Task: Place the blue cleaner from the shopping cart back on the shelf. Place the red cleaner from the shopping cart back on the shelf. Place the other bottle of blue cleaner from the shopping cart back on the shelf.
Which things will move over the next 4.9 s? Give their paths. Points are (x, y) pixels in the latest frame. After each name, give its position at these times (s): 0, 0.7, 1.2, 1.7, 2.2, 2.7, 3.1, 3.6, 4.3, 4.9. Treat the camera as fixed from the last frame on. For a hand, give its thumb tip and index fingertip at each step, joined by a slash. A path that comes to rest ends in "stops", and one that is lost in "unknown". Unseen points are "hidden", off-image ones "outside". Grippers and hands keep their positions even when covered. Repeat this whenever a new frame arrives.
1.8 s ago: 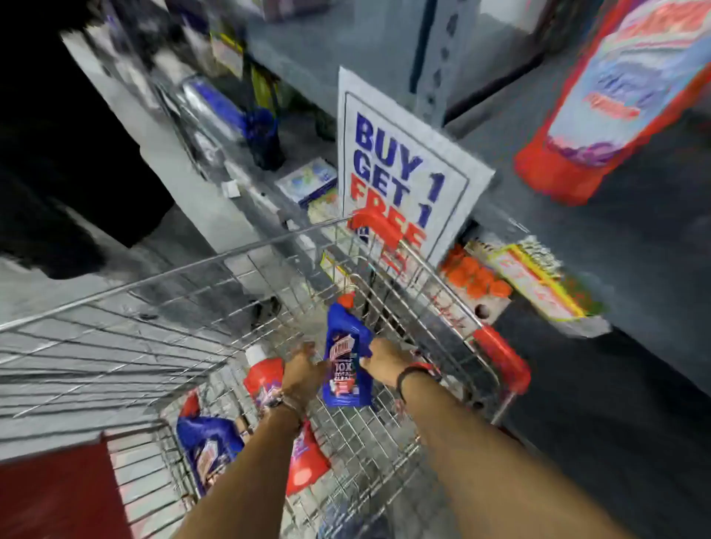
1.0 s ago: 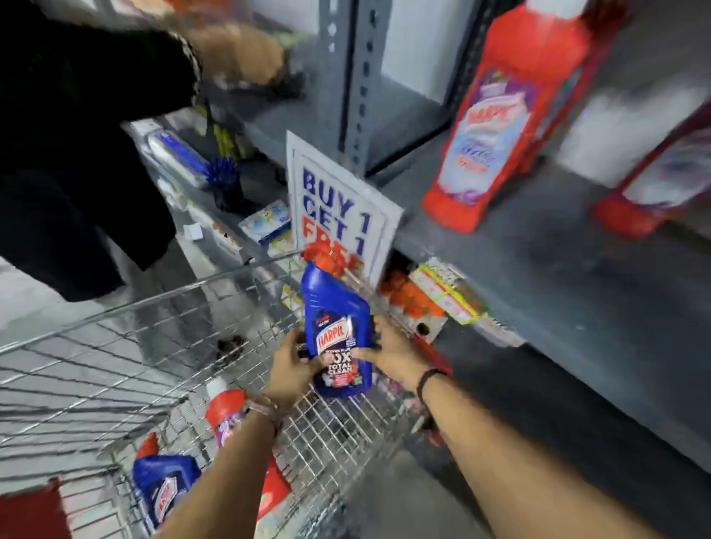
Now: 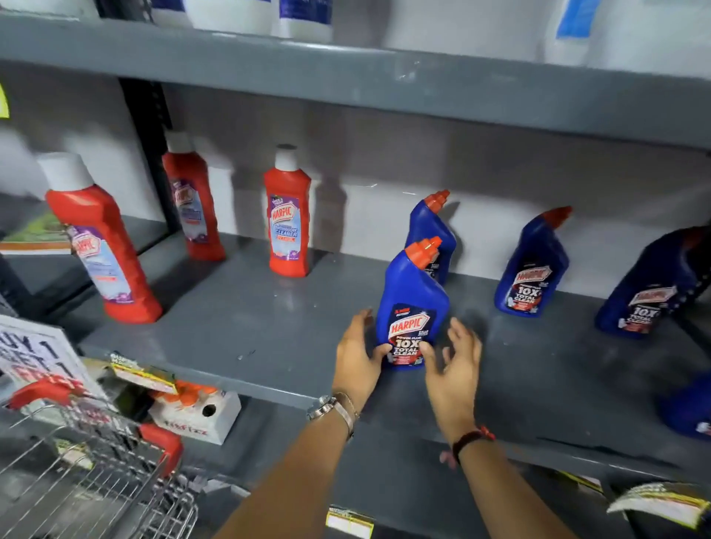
red Harpic cleaner bottle: outside outside outside outside (215, 260) (233, 256) stops
blue Harpic cleaner bottle: outside outside outside outside outside outside outside outside outside (363, 349)
left hand: (384, 344)/(374, 311) outside outside (3, 495)/outside (205, 280)/(198, 257) (175, 304)/(157, 278) outside outside outside (383, 400)/(357, 339)
right hand: (425, 346)/(447, 320) outside outside (46, 489)/(42, 450) (238, 295)/(250, 260) (224, 307)/(244, 282) outside outside outside (388, 401)/(399, 350)

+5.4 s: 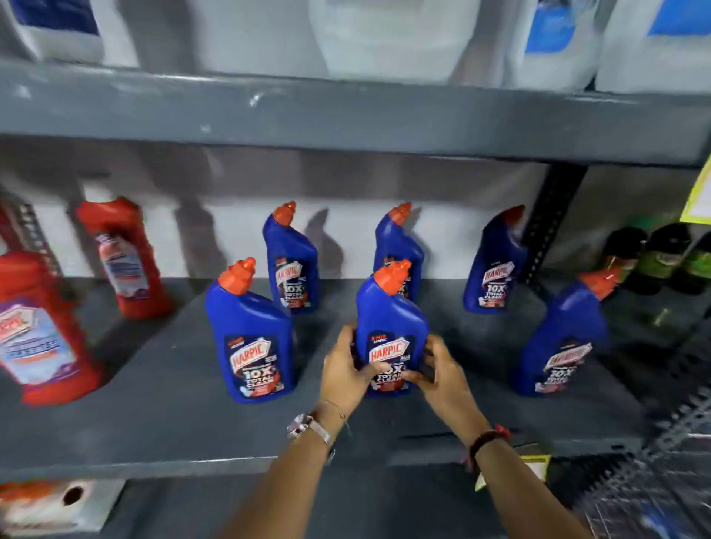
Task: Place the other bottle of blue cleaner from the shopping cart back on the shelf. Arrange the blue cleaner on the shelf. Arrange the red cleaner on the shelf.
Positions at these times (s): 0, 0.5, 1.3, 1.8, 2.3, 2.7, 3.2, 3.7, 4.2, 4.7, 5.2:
blue Harpic cleaner bottle: (251, 338) (251, 338) (251, 338) (249, 335) (267, 342) (274, 342) stops
blue Harpic cleaner bottle: (390, 333) (402, 333) (410, 338) (420, 352) stops
left hand: (390, 366)/(371, 333) (393, 393)/(375, 370) (399, 402)/(382, 370) (266, 400)/(235, 369) (270, 409)/(252, 385) (271, 405)/(252, 382) (111, 414)/(59, 392) (51, 402)/(40, 374) (44, 407)/(40, 378) stops
right hand: (405, 377)/(412, 339) (409, 395)/(418, 363) (421, 399)/(434, 365) (289, 408)/(309, 358) (281, 407)/(303, 380) (281, 409)/(301, 382) (184, 427)/(188, 418) (78, 401)/(110, 356) (60, 405)/(98, 372) (61, 411)/(95, 376) (56, 414)/(95, 377)

